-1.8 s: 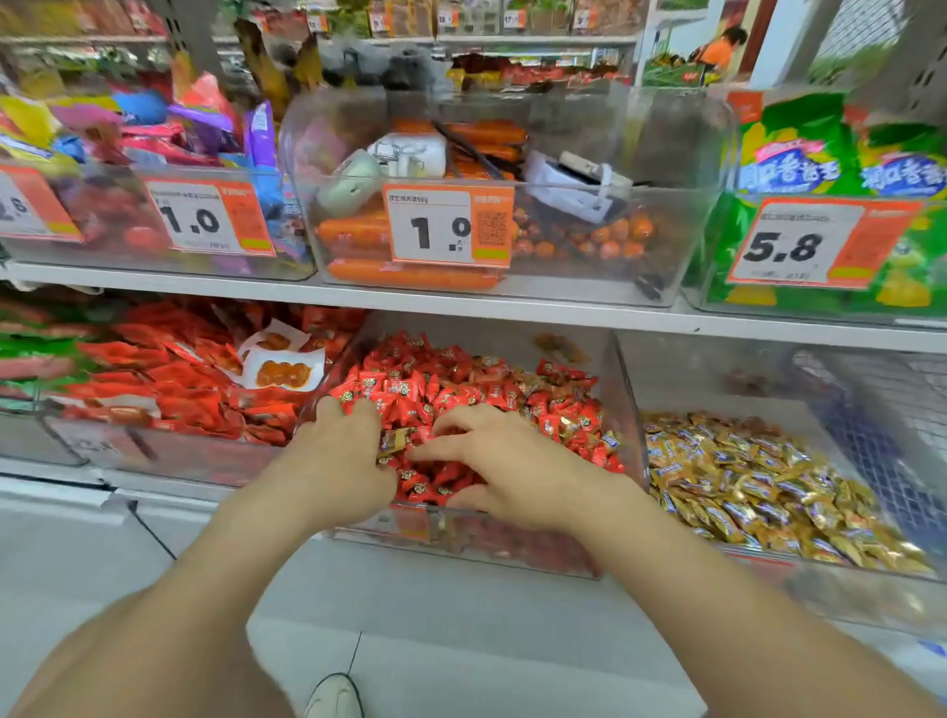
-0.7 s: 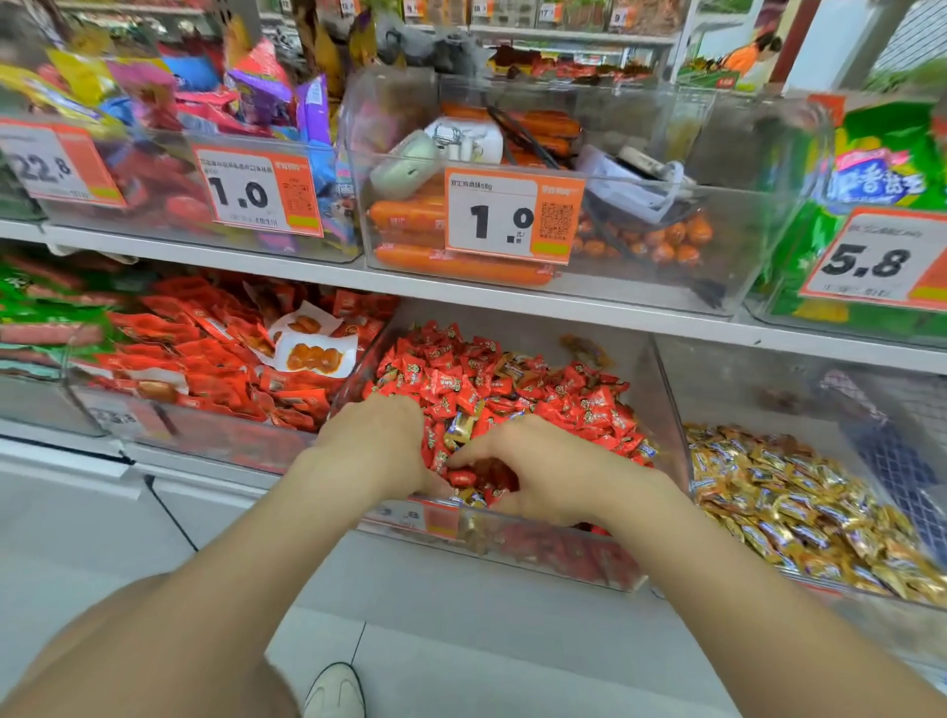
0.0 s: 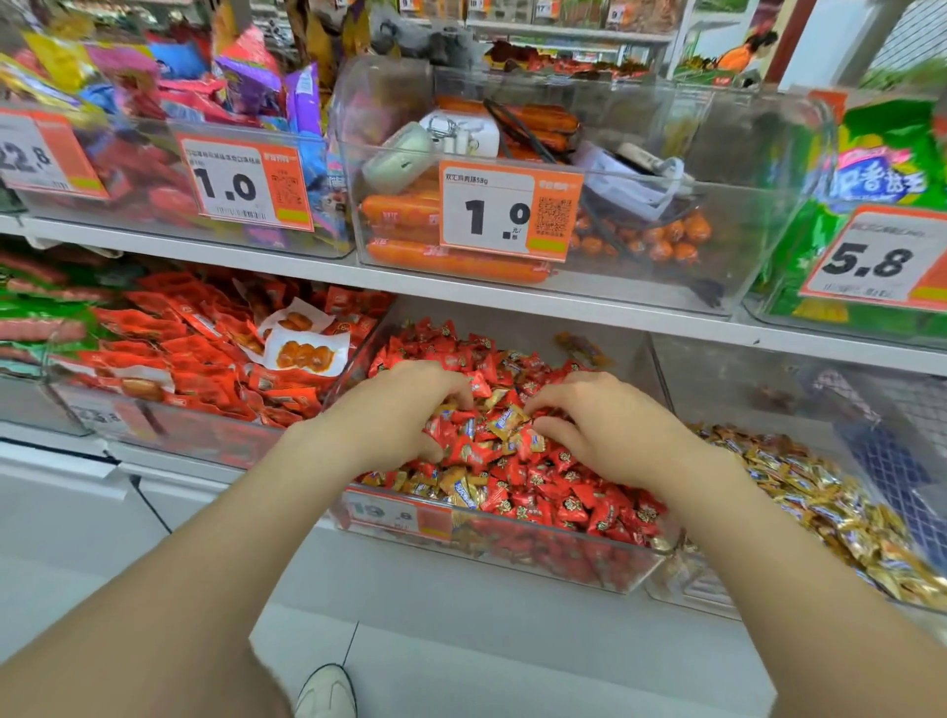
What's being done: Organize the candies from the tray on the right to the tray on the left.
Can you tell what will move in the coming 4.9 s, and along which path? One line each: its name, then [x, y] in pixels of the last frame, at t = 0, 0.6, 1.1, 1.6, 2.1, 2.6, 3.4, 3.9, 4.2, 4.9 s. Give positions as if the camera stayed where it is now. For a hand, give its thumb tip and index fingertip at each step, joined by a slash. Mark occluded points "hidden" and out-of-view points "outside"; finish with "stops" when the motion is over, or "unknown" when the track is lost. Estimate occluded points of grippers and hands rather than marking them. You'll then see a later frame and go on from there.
handful of gold-wrapped candies: hidden hidden [485, 404] [485, 404] [493, 418] [555, 402] [556, 432] [561, 386] [551, 393] [527, 408]
left hand: [442, 460]/[471, 402] [427, 416]/[430, 425] [412, 411]/[405, 427] [395, 470]/[385, 439] [428, 397]/[401, 424] [464, 447]/[452, 417] [469, 451]/[450, 432] [456, 410]/[423, 430] [457, 414]/[466, 434] [474, 484]/[457, 463]
right hand: [529, 419]/[517, 405] [492, 462]/[487, 438] [524, 427]/[488, 441] [462, 493]/[481, 494] [510, 420]/[494, 408] [550, 373]/[553, 409] [562, 420]/[577, 435] [555, 390]/[572, 401] [534, 393]/[514, 416] [528, 402]/[542, 410]

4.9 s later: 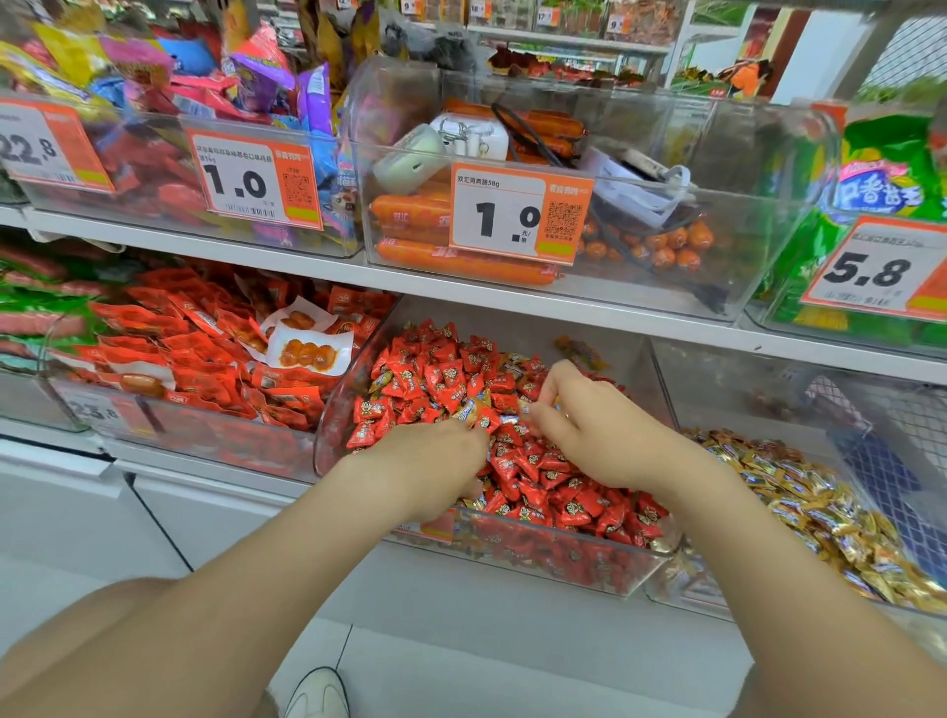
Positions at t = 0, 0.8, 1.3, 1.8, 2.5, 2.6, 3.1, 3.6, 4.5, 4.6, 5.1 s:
handful of gold-wrapped candies: [530, 410] [525, 393] [488, 406] [513, 407] [486, 394] [509, 386] [529, 391] [490, 432] [507, 436] [499, 449] [487, 465]
handful of gold-wrapped candies: hidden [443, 382] [406, 409] hidden hidden hidden hidden hidden [444, 464] stops
left hand: [476, 485]/[459, 464] [465, 368]/[435, 406] [452, 374]/[439, 397] [392, 393]/[408, 376] [471, 422]/[450, 417] [466, 404]/[425, 430] [466, 425]/[449, 417] [453, 429]/[455, 447] [449, 473]/[445, 444] [444, 476]/[441, 447] [453, 475]/[454, 451]
right hand: [532, 403]/[545, 412] [494, 390]/[498, 401] [485, 405]/[508, 413] [489, 406]/[508, 424] [468, 397]/[476, 395] [483, 387]/[505, 402] [497, 388]/[519, 411] [466, 451]/[469, 418] [491, 453]/[476, 458] [473, 461]/[477, 472] [507, 422]/[478, 412]

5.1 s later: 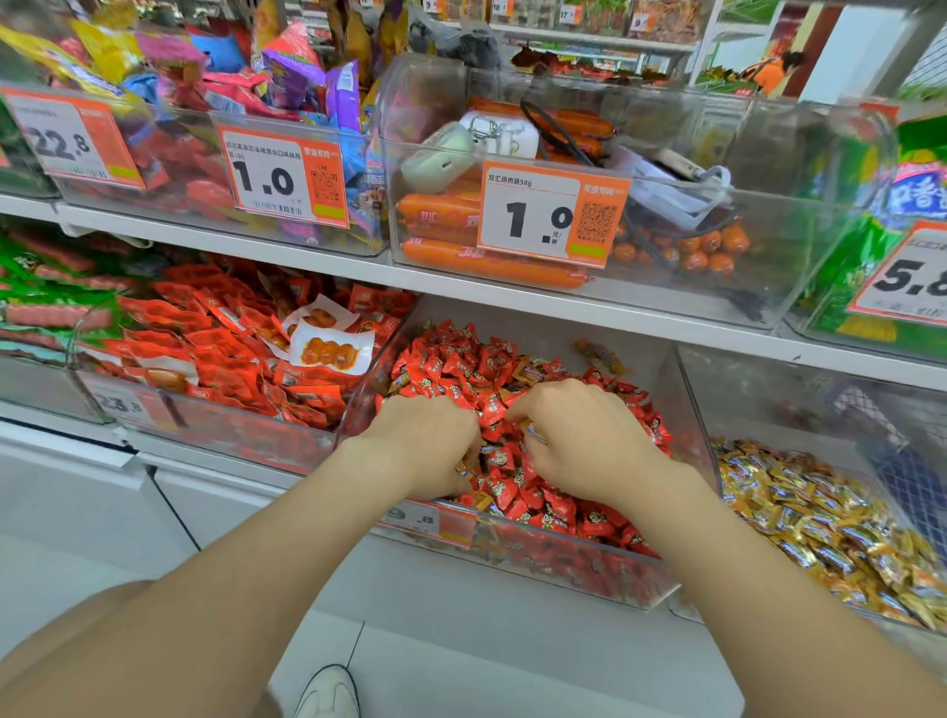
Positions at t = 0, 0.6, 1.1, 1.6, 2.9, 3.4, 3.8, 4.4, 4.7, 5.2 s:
handful of gold-wrapped candies: [508, 470] [493, 487] [554, 428] [591, 424] [850, 510] hidden hidden hidden hidden hidden
handful of gold-wrapped candies: [468, 466] [440, 399] [472, 432] [530, 423] hidden hidden hidden hidden hidden hidden
left hand: [472, 479]/[474, 454] [471, 394]/[459, 410] [494, 408]/[494, 417] [547, 407]/[552, 427] [846, 496]/[850, 505] [459, 454]/[417, 420] [485, 510]/[430, 439] [474, 445]/[455, 381] [450, 400]/[433, 365] [483, 479]/[471, 422]
right hand: [529, 427]/[499, 415] [487, 510]/[479, 481] [525, 423]/[534, 429] [572, 397]/[581, 421] [879, 497]/[843, 491] [511, 509]/[485, 467] [525, 446]/[511, 417] [513, 408]/[498, 362] [507, 440]/[502, 405] [519, 440]/[501, 412]

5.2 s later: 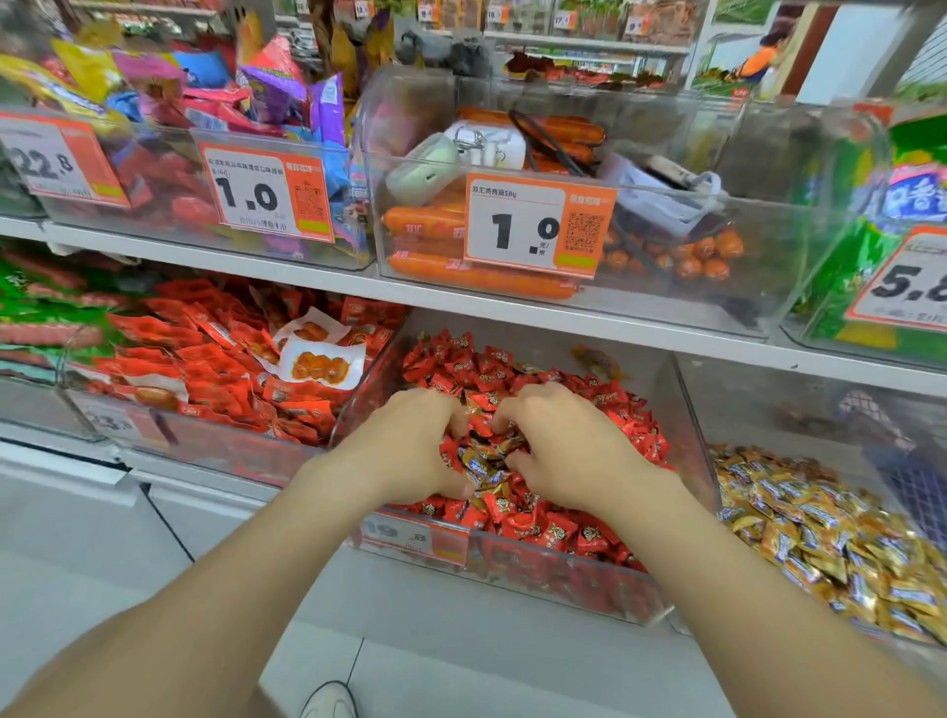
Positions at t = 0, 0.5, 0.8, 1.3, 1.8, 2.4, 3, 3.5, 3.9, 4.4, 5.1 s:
bunch of gold-wrapped candies: hidden [507, 462] hidden hidden hidden [540, 409] [519, 410] [564, 393] hidden hidden [460, 494]
bunch of gold-wrapped candies: hidden [431, 474] [438, 462] [471, 473] [468, 441] [465, 399] [440, 454] [443, 406] hidden hidden [438, 474]
left hand: [476, 494]/[463, 435] [423, 502]/[440, 463] [453, 477]/[440, 466] [470, 493]/[512, 443] [492, 505]/[496, 460] [480, 399]/[488, 405] [476, 485]/[459, 491] [477, 420]/[453, 423] [471, 387]/[460, 390] [460, 396]/[435, 393] [422, 484]/[457, 475]
right hand: [513, 453]/[494, 424] [516, 468]/[503, 454] [507, 431]/[510, 444] [536, 447]/[514, 457] [521, 476]/[524, 449] [555, 392]/[532, 405] [516, 436]/[529, 434] [545, 377]/[536, 401] [516, 373]/[514, 371] [524, 374]/[537, 386] [456, 515]/[446, 490]

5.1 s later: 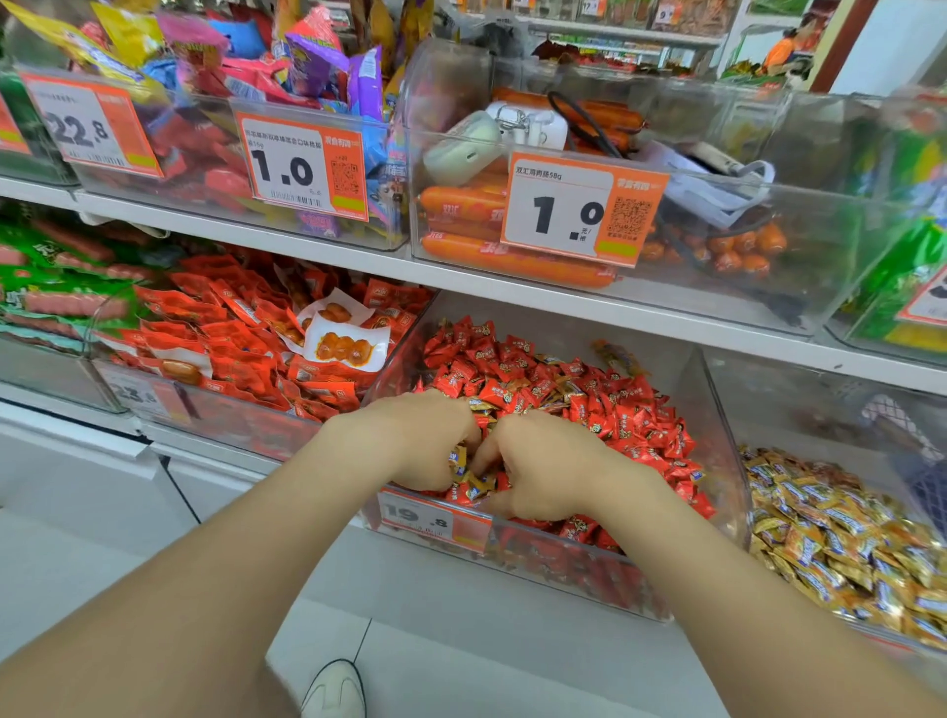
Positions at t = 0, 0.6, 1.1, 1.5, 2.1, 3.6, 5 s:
bunch of gold-wrapped candies: [481, 481] [556, 409] [478, 464] [475, 468] [634, 409] hidden hidden
bunch of gold-wrapped candies: [459, 460] [455, 416] [449, 396] [444, 399] [552, 401] hidden hidden
left hand: [443, 470]/[477, 463] [486, 428]/[433, 438] [491, 396]/[430, 418] [462, 398]/[465, 418] [589, 397]/[589, 420] [517, 404]/[474, 376] [557, 381]/[541, 386]
right hand: [477, 502]/[467, 477] [526, 404]/[557, 437] [464, 467]/[497, 466] [474, 469]/[501, 477] [617, 397]/[604, 392] [624, 454]/[600, 443] [597, 465]/[570, 377]

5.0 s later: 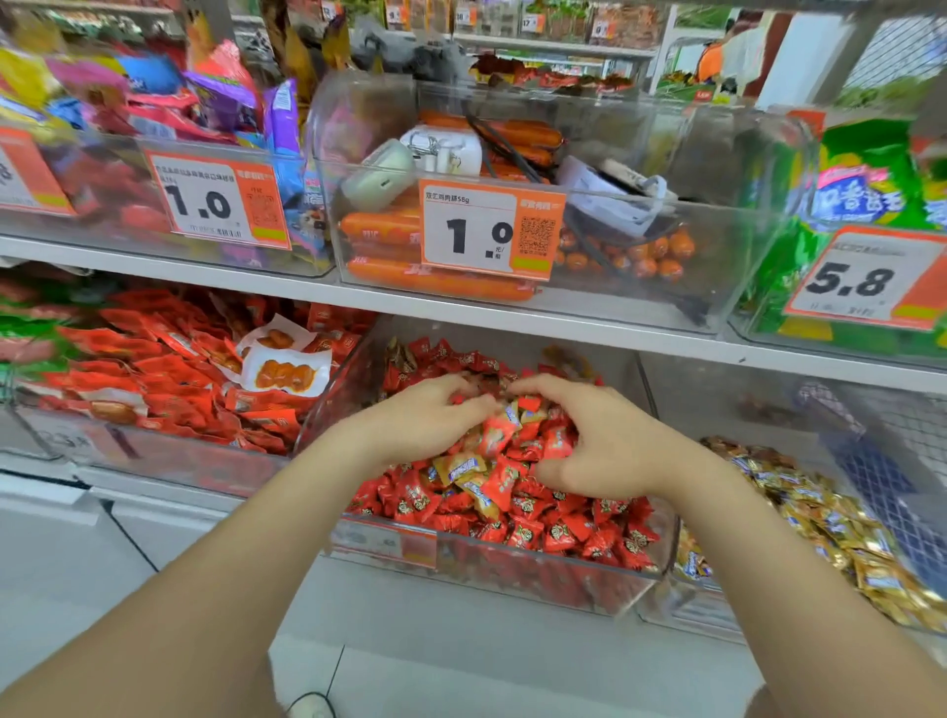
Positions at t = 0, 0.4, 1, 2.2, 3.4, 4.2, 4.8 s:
few gold-wrapped candies: hidden [447, 445] [462, 456] [470, 462] [447, 419] [466, 432] [412, 409]
few gold-wrapped candies: hidden [524, 418] [507, 442] [605, 403] [510, 409] hidden hidden
left hand: [495, 392]/[484, 397] [442, 462]/[448, 437] [474, 489]/[485, 445] [508, 502]/[483, 490] [471, 432]/[470, 423] [482, 459]/[472, 435] [399, 406]/[401, 413]
right hand: [537, 471]/[509, 386] [553, 422]/[532, 413] [486, 454]/[479, 438] [570, 378]/[596, 428] [492, 407]/[487, 421] [520, 373]/[503, 366] [446, 460]/[439, 413]

